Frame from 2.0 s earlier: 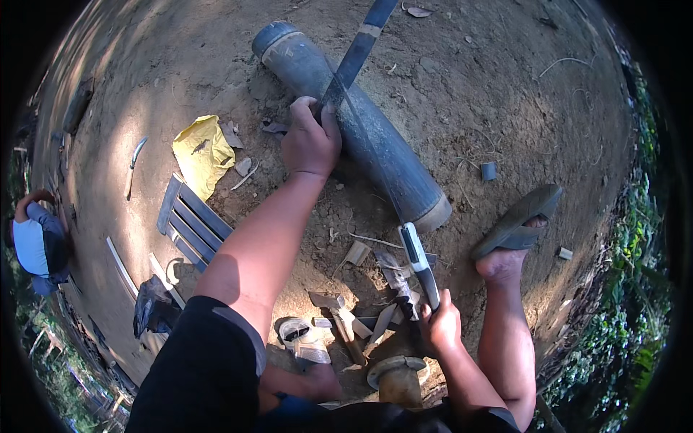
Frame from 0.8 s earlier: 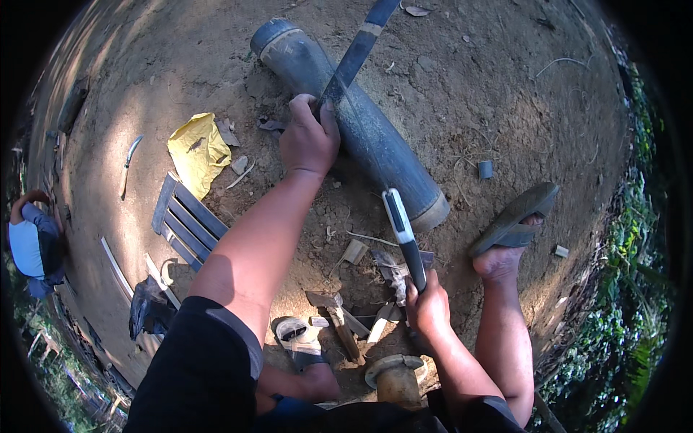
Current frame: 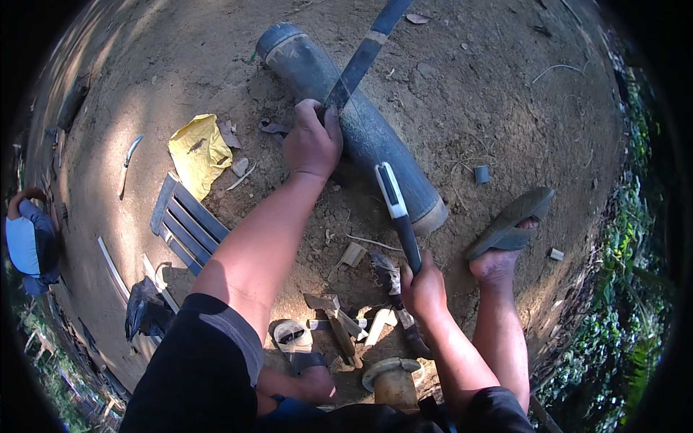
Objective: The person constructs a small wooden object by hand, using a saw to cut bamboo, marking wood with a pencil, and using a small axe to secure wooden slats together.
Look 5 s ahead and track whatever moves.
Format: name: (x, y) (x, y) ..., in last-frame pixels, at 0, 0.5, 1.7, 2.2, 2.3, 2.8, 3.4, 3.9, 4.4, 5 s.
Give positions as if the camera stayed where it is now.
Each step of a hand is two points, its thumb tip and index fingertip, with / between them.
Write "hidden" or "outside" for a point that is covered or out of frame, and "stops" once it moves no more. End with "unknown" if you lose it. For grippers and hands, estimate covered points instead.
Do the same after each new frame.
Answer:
hand saw with black and white handle: (390, 188) (420, 247) (390, 201) (390, 203) (381, 170) (392, 213) (408, 207) (414, 247) (389, 173) (403, 201)
flat dark bamboo strip: (348, 83) (359, 77) (323, 82) (328, 94) (324, 80) (335, 92) (364, 75) (354, 85) (359, 75) (371, 81)
left hand: (334, 104)/(316, 100) (349, 101)/(328, 97) (314, 105)/(295, 100) (317, 118)/(298, 113) (312, 105)/(293, 100) (324, 114)/(305, 108) (355, 105)/(335, 100) (340, 107)/(322, 103) (343, 96)/(322, 93) (356, 106)/(337, 100)
right hand: (403, 264)/(417, 263) (424, 298)/(437, 292) (399, 279)/(411, 274) (386, 279)/(400, 276) (384, 256)/(397, 252) (395, 282)/(409, 279) (419, 281)/(431, 274) (423, 310)/(435, 302) (408, 252)/(422, 249) (417, 277)/(433, 272)

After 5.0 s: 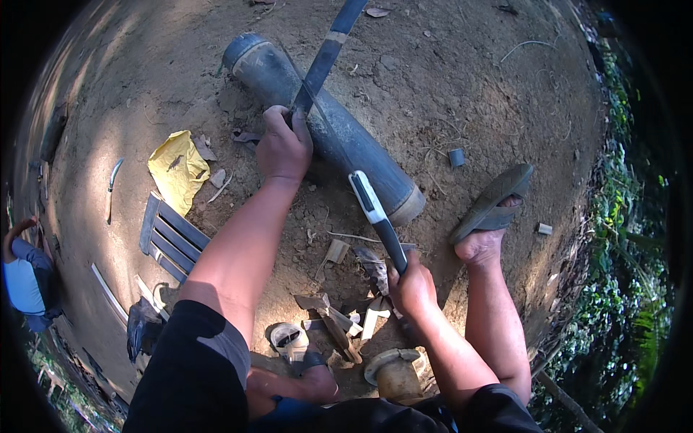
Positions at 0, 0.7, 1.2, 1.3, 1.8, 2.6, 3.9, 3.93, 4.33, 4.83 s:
hand saw with black and white handle: (365, 195) (335, 149) (393, 241) (355, 189) (349, 173) (348, 156) (417, 141) stops
flat dark bamboo strip: (312, 84) (288, 81) (311, 77) (295, 80) (293, 80) (280, 91) (142, 422) outside hidden hidden
left hand: (300, 111)/(282, 109) (278, 105)/(260, 105) (298, 105)/(281, 105) (284, 107)/(267, 106) (281, 105)/(264, 104) (279, 105)/(261, 104) (135, 430)/(136, 405) outside/(141, 420) unknown
right hand: (388, 267)/(404, 260) (363, 242)/(380, 237) (403, 298)/(416, 290) (380, 268)/(395, 261) (373, 257)/(388, 250) (360, 243)/(375, 240) (110, 250)/(108, 154) (99, 329)/(58, 266) unknown

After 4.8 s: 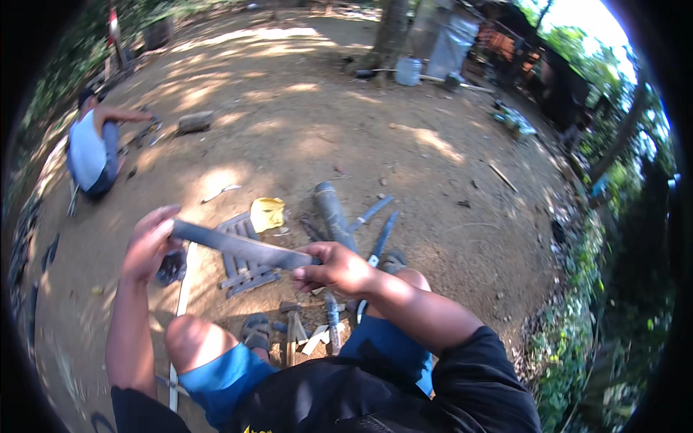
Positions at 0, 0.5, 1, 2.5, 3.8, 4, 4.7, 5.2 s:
flat dark bamboo strip: (245, 248) (389, 243) (360, 257) (187, 248) (199, 228) (201, 229) (213, 230) (208, 227)
left hand: (166, 219)/(173, 205) (272, 261)/(269, 250) (258, 285)/(258, 280) (185, 247)/(185, 239) (221, 259)/(218, 251) (220, 250)/(216, 238) unknown
right hand: (291, 267)/(283, 259) (395, 211)/(392, 217) (383, 209)/(378, 210) (238, 282)/(235, 264) (223, 249)/(225, 240) (228, 246)/(231, 237) (242, 252)/(241, 247) (242, 253)/(239, 247)

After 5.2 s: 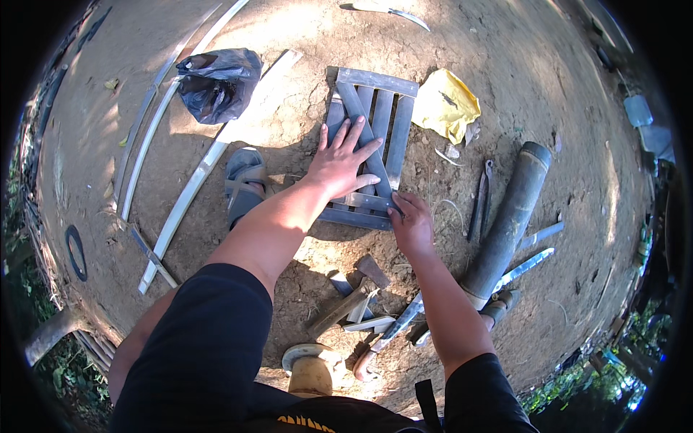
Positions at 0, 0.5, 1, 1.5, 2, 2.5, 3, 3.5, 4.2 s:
flat dark bamboo strip: (367, 141) (366, 143) (351, 120) stops
slatted bamboo panel: (370, 146) (370, 146) (370, 146) (354, 157) (336, 149) (339, 135) (334, 134) (350, 137) (350, 137)
left hand: (376, 179)/(379, 139) (373, 181)/(380, 138) (340, 251)/(355, 214) (313, 254)/(339, 225) (303, 253)/(323, 220) (299, 233)/(318, 198) (287, 237)/(307, 201) (58, 281)/(44, 175) (158, 418)/(155, 409)
right hand: (392, 212)/(395, 195) (395, 250)/(406, 226) (382, 337)/(390, 318) (375, 360)/(384, 342) (376, 358)/(385, 340) (379, 354)/(387, 337) (378, 366)/(390, 347) outside/(522, 407) outside

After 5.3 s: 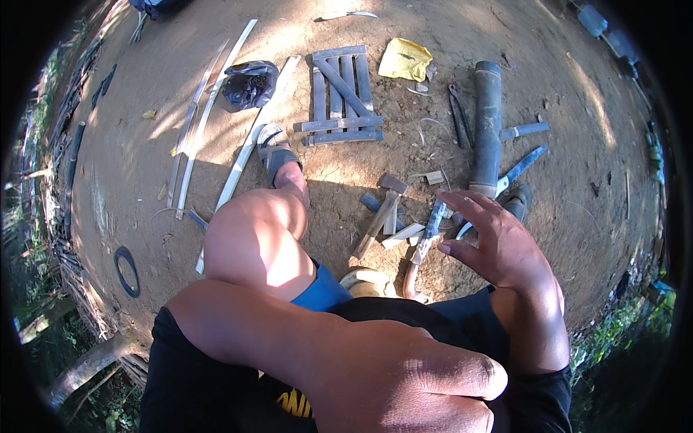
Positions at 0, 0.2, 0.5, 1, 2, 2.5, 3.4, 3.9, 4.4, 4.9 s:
left hand: outside outside (468, 373)/(476, 349) outside unknown
right hand: (448, 247)/(447, 193) (458, 255)/(453, 198) (463, 258)/(457, 199) (463, 285)/(458, 221) (464, 315)/(462, 243) (457, 281)/(450, 225) (470, 296)/(466, 232) (440, 278)/(431, 217) (432, 286)/(421, 222) (429, 288)/(417, 225)

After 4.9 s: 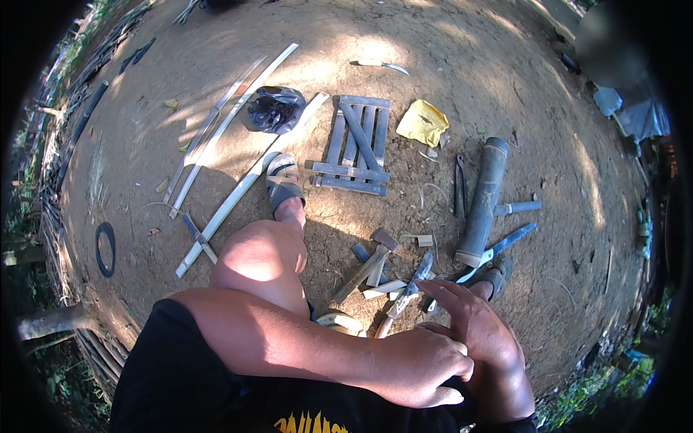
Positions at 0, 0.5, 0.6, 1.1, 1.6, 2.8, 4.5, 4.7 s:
small axe with wooden handle: (366, 267) (366, 267) (366, 267) (366, 267) (366, 267) (366, 267) (370, 264) (393, 271)
left hand: (451, 399)/(456, 378) (449, 399)/(452, 377) (448, 399)/(451, 377) (443, 397)/(447, 375) (439, 396)/(444, 375) (423, 387)/(434, 364) (273, 269)/(272, 238) (282, 272)/(281, 243)
right hand: (424, 333)/(424, 282) (423, 333)/(422, 281) (424, 333)/(423, 281) (423, 331)/(421, 281) (424, 329)/(423, 280) (502, 287)/(503, 265) (360, 288)/(366, 269) (386, 294)/(390, 282)

